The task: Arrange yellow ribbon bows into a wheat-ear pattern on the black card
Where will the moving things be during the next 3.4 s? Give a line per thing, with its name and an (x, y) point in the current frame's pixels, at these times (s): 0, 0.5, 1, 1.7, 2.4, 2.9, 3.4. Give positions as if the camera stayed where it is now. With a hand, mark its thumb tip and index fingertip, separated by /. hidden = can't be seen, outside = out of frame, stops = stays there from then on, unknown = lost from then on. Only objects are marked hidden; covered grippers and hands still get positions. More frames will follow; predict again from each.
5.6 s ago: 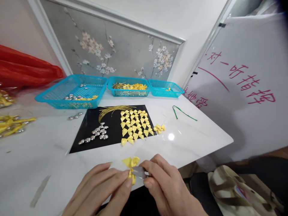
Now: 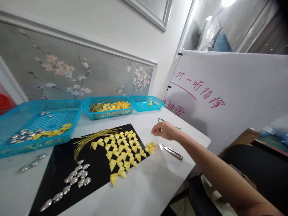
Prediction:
yellow ribbon bow: (152, 146) (151, 144) (135, 179) (121, 207) (132, 211) (141, 203) (135, 215)
right hand: (151, 133)/(152, 134) (154, 144)/(155, 143) (149, 175)/(153, 188) (130, 205)/(135, 215) (140, 204)/(142, 214) (139, 203)/(142, 201) (137, 209)/(142, 211)

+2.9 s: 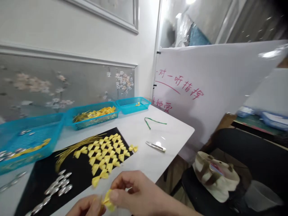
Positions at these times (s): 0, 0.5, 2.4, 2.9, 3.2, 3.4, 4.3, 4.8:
yellow ribbon bow: (108, 201) (98, 215) (84, 162) stops
yellow ribbon bow: (133, 149) (133, 149) hidden (133, 152) (126, 158) (105, 189) outside outside
right hand: (104, 201)/(112, 199) (98, 207)/(108, 208) (94, 147)/(98, 146) (136, 148)/(139, 148) (135, 155)/(135, 158) (116, 185)/(119, 189) (95, 202)/(101, 206) (96, 212)/(90, 209)

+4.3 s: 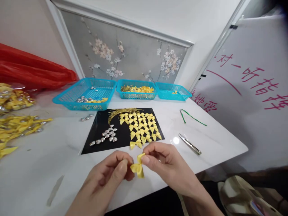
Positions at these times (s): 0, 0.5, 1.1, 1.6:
yellow ribbon bow: (138, 167) (135, 166) (138, 169) (135, 173)
left hand: (129, 161)/(133, 173) (139, 168)/(135, 182) (140, 169)/(141, 176) (133, 166)/(137, 175)
right hand: (140, 155)/(143, 161) (139, 163)/(135, 159) (133, 160)/(140, 166) (130, 164)/(138, 169)

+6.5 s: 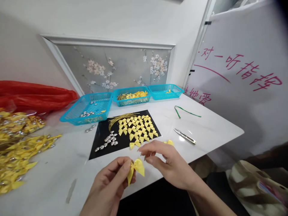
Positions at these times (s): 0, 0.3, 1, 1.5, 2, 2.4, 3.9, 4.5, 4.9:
yellow ribbon bow: (135, 169) (134, 175) (127, 170) (127, 177) (132, 176) (128, 175) (122, 150) (125, 137) (125, 137)
left hand: (132, 161)/(133, 165) (132, 161)/(136, 163) (123, 165)/(125, 172) (126, 172)/(129, 173) (128, 178)/(131, 180) (124, 178)/(128, 182) (105, 165)/(106, 159) unknown
right hand: (147, 158)/(137, 153) (135, 167)/(134, 173) (130, 172)/(131, 174) (130, 170)/(132, 178) (128, 166)/(131, 175) (128, 162)/(128, 174) (128, 143)/(128, 149) (128, 129)/(128, 132) (171, 132)/(169, 135)

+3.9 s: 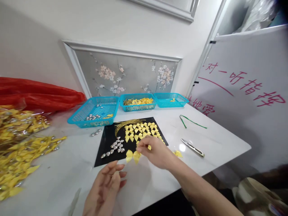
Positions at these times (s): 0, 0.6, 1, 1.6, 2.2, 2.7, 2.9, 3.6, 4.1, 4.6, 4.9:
yellow ribbon bow: (133, 156) (133, 143) stops
yellow ribbon bow: (178, 154) (178, 154) (178, 154) (175, 153) (176, 152) (158, 174) (154, 175) (144, 173) (146, 183) (146, 188) (149, 187)
right hand: (138, 149)/(139, 155) (137, 135)/(137, 138) (183, 141)/(180, 144) (181, 153)/(177, 149) (182, 154)/(180, 152) (168, 161)/(162, 156) (157, 169)/(154, 167) (148, 173)/(149, 172) (150, 173)/(153, 183) (146, 180)/(150, 186) (147, 176)/(150, 183)

